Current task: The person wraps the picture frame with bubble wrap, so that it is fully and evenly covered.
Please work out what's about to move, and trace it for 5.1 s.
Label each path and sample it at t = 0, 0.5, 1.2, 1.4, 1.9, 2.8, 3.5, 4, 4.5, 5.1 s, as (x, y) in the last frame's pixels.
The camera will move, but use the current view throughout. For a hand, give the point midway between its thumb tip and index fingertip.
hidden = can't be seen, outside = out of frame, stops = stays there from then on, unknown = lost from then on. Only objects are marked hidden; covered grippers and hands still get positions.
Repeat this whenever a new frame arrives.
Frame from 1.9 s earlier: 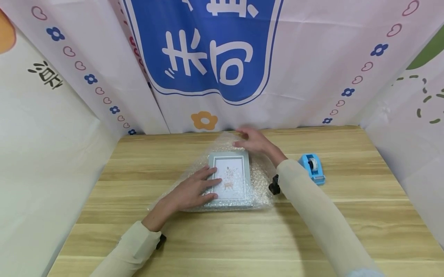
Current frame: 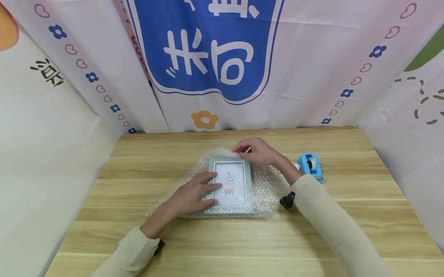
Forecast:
right hand: (229, 154) (229, 165) (225, 176) (226, 179) (225, 182) stops

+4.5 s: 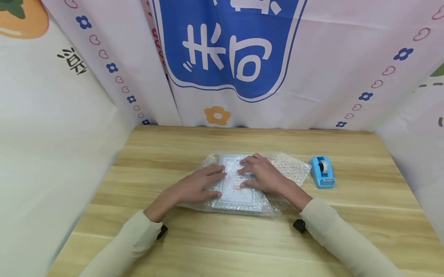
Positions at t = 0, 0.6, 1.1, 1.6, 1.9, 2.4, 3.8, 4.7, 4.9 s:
clear bubble wrap sheet: (237, 185) (237, 183) (237, 184) (236, 184) (235, 184) (237, 184) (246, 183) (250, 184) (250, 184)
left hand: (217, 183) (180, 172) (174, 177) (177, 179) (177, 178) (180, 175) (209, 174) (231, 181) (232, 182)

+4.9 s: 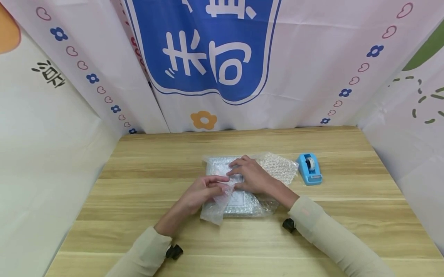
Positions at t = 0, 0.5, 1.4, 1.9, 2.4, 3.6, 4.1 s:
left hand: (221, 186) (219, 184) (224, 195) (220, 192) (225, 194) (218, 191) (218, 189)

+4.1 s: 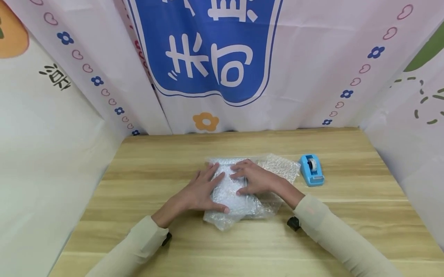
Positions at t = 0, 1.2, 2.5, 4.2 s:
right hand: (228, 184) (228, 185) (238, 174) (289, 176)

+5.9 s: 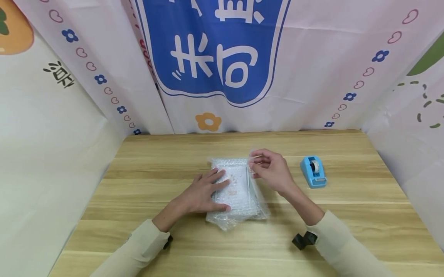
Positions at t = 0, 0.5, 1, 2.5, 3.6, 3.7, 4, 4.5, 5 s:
right hand: (244, 160) (229, 164) (223, 167) (221, 172) (220, 176) (220, 176) (221, 176) (227, 174) (227, 178)

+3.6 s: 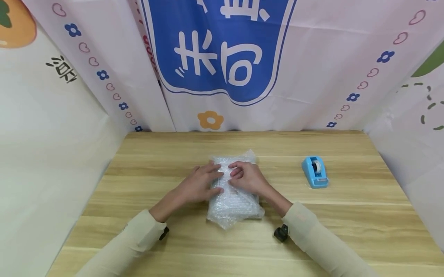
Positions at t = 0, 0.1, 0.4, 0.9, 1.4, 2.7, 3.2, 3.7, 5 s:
right hand: (222, 175) (222, 175) (223, 175) (229, 172) (229, 177) (228, 179) (229, 179) (231, 181) (275, 164)

